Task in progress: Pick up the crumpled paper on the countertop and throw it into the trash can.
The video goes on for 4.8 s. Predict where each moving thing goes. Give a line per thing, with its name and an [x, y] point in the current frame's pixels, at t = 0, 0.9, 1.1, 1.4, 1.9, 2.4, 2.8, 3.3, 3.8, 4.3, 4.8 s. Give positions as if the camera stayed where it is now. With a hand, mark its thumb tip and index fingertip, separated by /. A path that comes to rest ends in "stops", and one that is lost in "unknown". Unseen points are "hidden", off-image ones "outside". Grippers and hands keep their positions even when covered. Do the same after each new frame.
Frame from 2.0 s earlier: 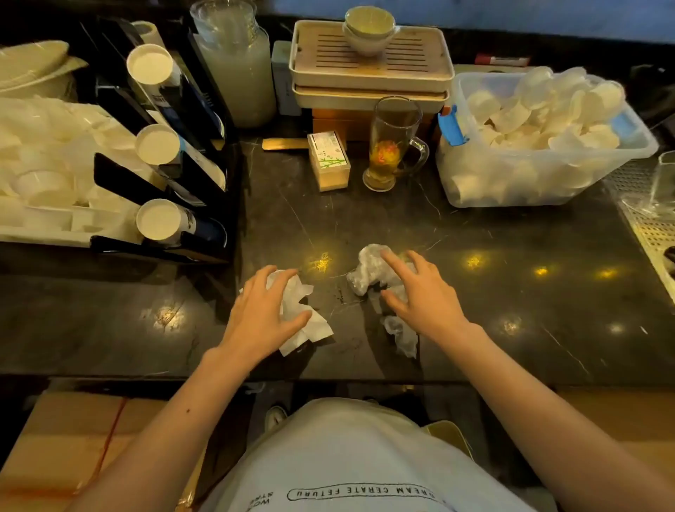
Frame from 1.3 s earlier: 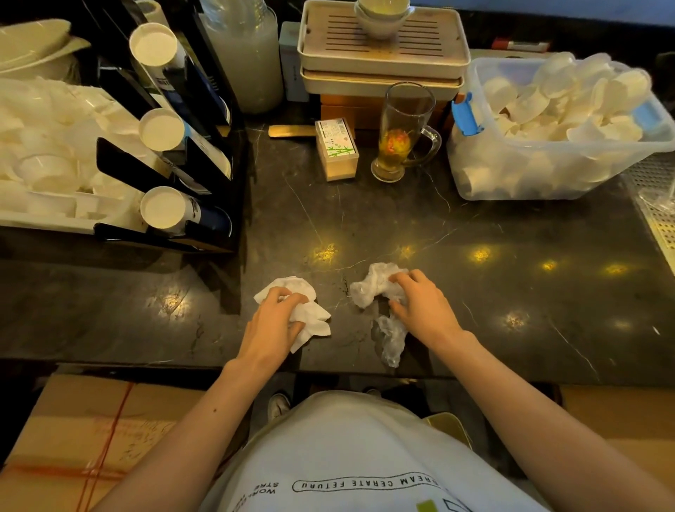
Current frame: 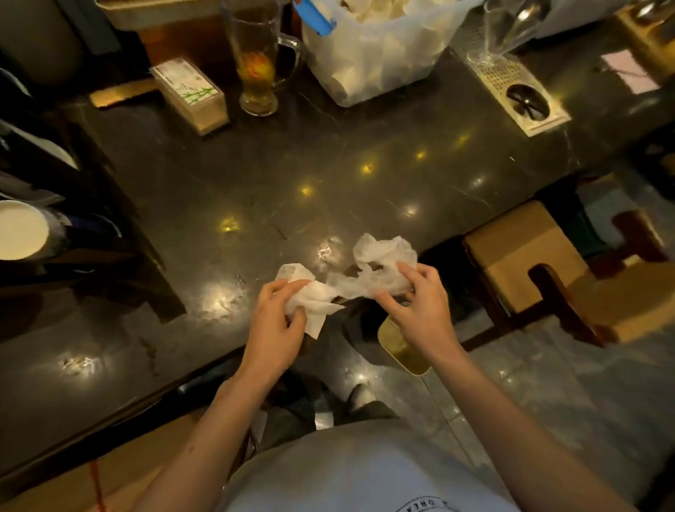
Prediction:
crumpled white tissue: [310, 298] [461, 389] [453, 380] [432, 346] [414, 326] [407, 331] [399, 332] [399, 330] [410, 334] stops
crumpled translucent paper: [378, 267] [514, 400] [508, 402] [469, 377] [429, 351] [419, 347] [408, 342] [415, 338] [413, 345] stops
left hand: [300, 306]/[308, 279] [456, 392]/[459, 374] [447, 382]/[451, 364] [425, 348]/[428, 336] [409, 324]/[411, 317] [401, 328]/[406, 324] [399, 328]/[400, 328] [393, 335]/[394, 328] [430, 329]/[426, 323] [481, 338]/[473, 327] outside/[671, 358]
right hand: [376, 289]/[398, 263] [530, 417]/[529, 402] [522, 417]/[524, 405] [487, 392]/[488, 382] [441, 357]/[443, 349] [427, 352]/[428, 343] [413, 347]/[414, 339] [408, 344]/[408, 338] [435, 340]/[437, 334] [503, 351]/[507, 343] outside

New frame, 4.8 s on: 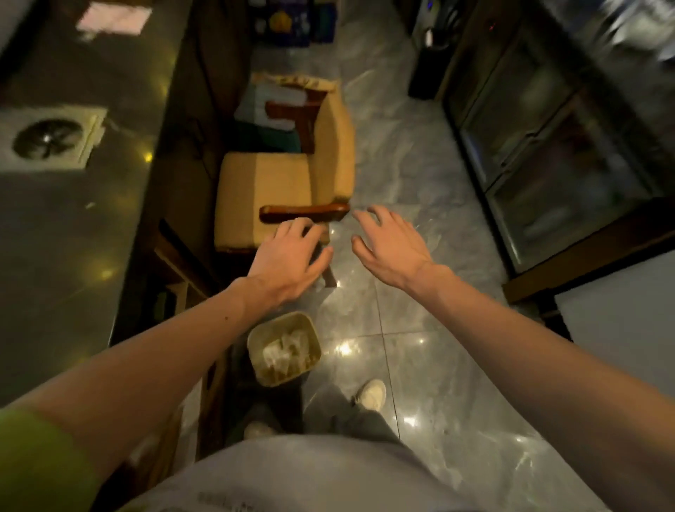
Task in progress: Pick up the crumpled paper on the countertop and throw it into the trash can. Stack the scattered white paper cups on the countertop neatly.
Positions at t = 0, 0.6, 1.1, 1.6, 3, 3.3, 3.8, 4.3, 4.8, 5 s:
white paper cup with blue base: hidden [640, 31] [640, 31] [640, 31] [633, 38] [633, 43] [642, 10] stops
left hand: [331, 246]/[323, 230] [548, 90]/[536, 72] [591, 18]/[582, 7] outside [622, 30]/[634, 17] [619, 36]/[635, 22] [642, 5]/outside [642, 2]/outside [640, 5]/outside [638, 9]/outside
right hand: [354, 236]/[356, 211] [582, 88]/[590, 64] [627, 19]/[637, 3] outside [631, 46]/[651, 26] [631, 48]/[646, 30] [635, 11]/[647, 10] outside [673, 41]/outside [671, 36]/outside

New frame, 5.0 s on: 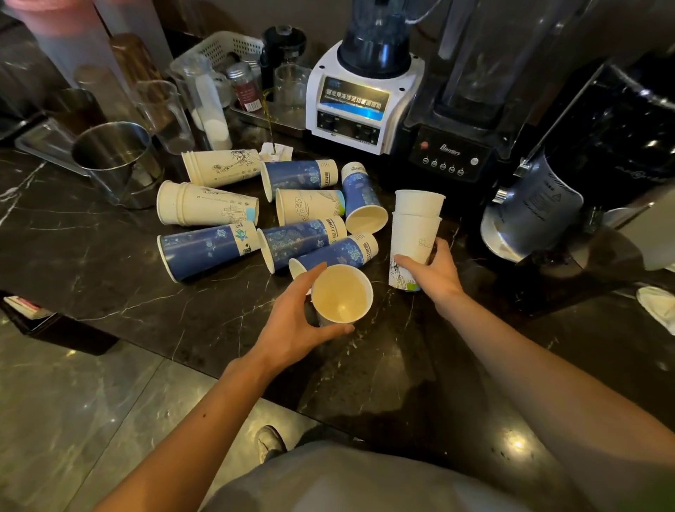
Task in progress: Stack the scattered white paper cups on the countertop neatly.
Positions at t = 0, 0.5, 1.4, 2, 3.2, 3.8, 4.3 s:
white paper cup with blue base: [341, 297] [341, 296] [336, 327] [250, 329] [224, 315] [219, 318] [184, 325]
two nested white paper cups: [413, 239] [398, 226] [341, 297] [243, 294] [214, 282] hidden hidden
white paper cup with green base: [309, 206] [309, 206] [309, 206] [309, 206] [223, 173] [212, 276] [167, 282]
left hand: [349, 329]/[327, 264] [350, 325]/[326, 261] [337, 324]/[326, 261] [245, 322]/[214, 269] [224, 304]/[182, 262] [222, 303]/[173, 253] [163, 309]/[132, 265]
right hand: [396, 258]/[429, 238] [369, 279]/[403, 218] [360, 297]/[356, 264] [299, 223]/[298, 205] [229, 173]/[237, 132] [230, 295]/[221, 239] [190, 262]/[180, 229]

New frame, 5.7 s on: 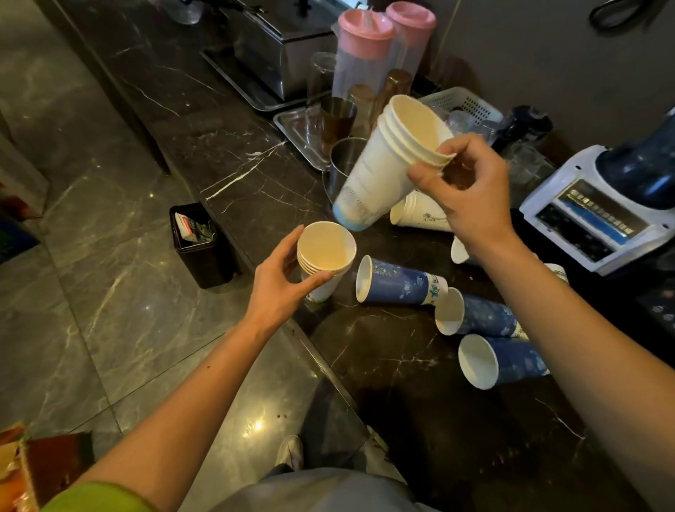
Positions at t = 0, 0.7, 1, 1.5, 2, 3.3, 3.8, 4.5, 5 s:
white paper cup with blue base: [321, 289] [320, 290] [325, 279] [329, 263] [327, 264] [328, 261] [328, 261] [323, 254] [322, 253]
nested white paper cups with blue base: [388, 164] [330, 244] [338, 234] [343, 212] [338, 215] hidden hidden hidden hidden
nested white paper cups with black drawings: [422, 211] [422, 211] [422, 211] [422, 211] [416, 210] [343, 196] [341, 205] [335, 196] [336, 193]
left hand: [332, 275]/[303, 226] [322, 264]/[304, 213] [337, 250]/[318, 204] [346, 221]/[328, 185] [337, 224]/[323, 188] [328, 226]/[318, 186] [317, 196]/[321, 187] [310, 187]/[318, 182] [361, 207]/[368, 180]
right hand: [404, 175]/[427, 164] [334, 269]/[351, 210] [345, 258]/[356, 205] [359, 235]/[365, 192] [406, 230]/[408, 186] [340, 222]/[362, 167] [356, 207]/[358, 187] [351, 195]/[355, 183] [402, 215]/[410, 198]

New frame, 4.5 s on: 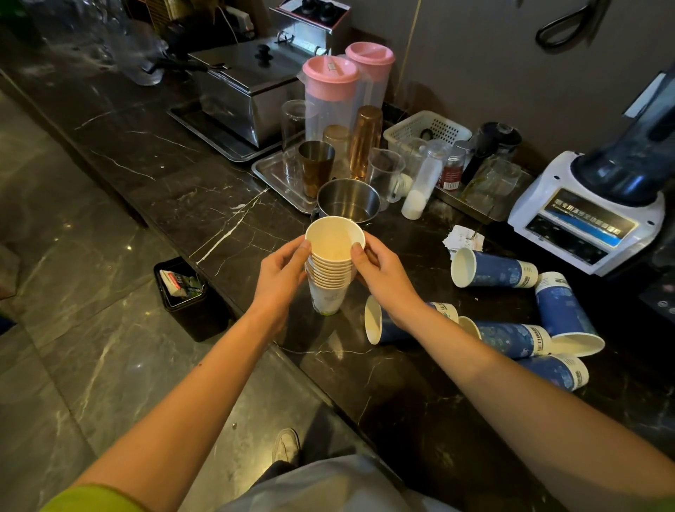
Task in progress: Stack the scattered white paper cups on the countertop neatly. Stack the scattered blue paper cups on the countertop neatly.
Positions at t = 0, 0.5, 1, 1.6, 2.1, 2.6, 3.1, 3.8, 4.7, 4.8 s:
blue paper cup: [395, 322] [395, 322] [416, 321] [414, 311] [430, 304] [421, 309] [426, 308] [422, 328] stops
blue paper cup: [504, 339] [504, 339] [504, 339] [504, 339] [504, 339] [493, 331] [536, 243] [455, 290] stops
blue paper cup: [551, 373] [551, 373] [551, 373] [551, 373] [551, 373] [551, 373] [551, 373] [551, 373] [567, 249] [557, 232]
left hand: [308, 246]/[314, 237] [370, 270]/[373, 242] [399, 349]/[405, 287] [404, 334]/[413, 268] [433, 321]/[418, 271] [430, 334]/[412, 282] [433, 334]/[416, 281] [439, 332]/[426, 279] stops
right hand: [351, 247]/[351, 231] [405, 259]/[408, 238] [426, 344]/[430, 296] [424, 332]/[434, 294] [434, 343]/[448, 310] [476, 352]/[462, 301] [535, 261]/[582, 226] [445, 320]/[470, 274] [569, 264]/[610, 220] [575, 248]/[611, 207]

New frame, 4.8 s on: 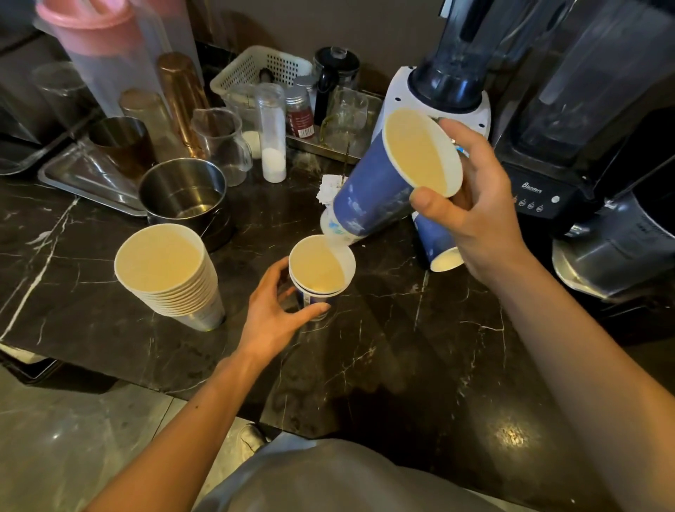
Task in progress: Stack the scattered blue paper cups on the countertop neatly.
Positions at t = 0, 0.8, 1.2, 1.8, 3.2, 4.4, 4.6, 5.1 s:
blue paper cup: [390, 176] [323, 266] [325, 265] [326, 265] [325, 271] hidden hidden hidden
blue paper cup: [439, 245] [439, 245] [434, 230] [431, 260] [377, 208] [327, 264] [327, 264] [332, 261]
blue paper cup: [363, 214] [363, 214] [363, 214] [363, 214] hidden [366, 214] [364, 217] [417, 168]
left hand: [328, 309]/[300, 255] [330, 306]/[301, 256] [331, 307]/[301, 255] [330, 306]/[302, 254] [329, 306]/[302, 254] [325, 304]/[290, 257] [320, 306]/[283, 263] [326, 297]/[298, 253]
right hand: [409, 191]/[434, 131] [327, 291]/[337, 229] [427, 251]/[435, 216] [455, 293]/[420, 253] [385, 238]/[410, 184] [365, 241]/[357, 193] [364, 240]/[357, 197] [407, 185]/[445, 128]

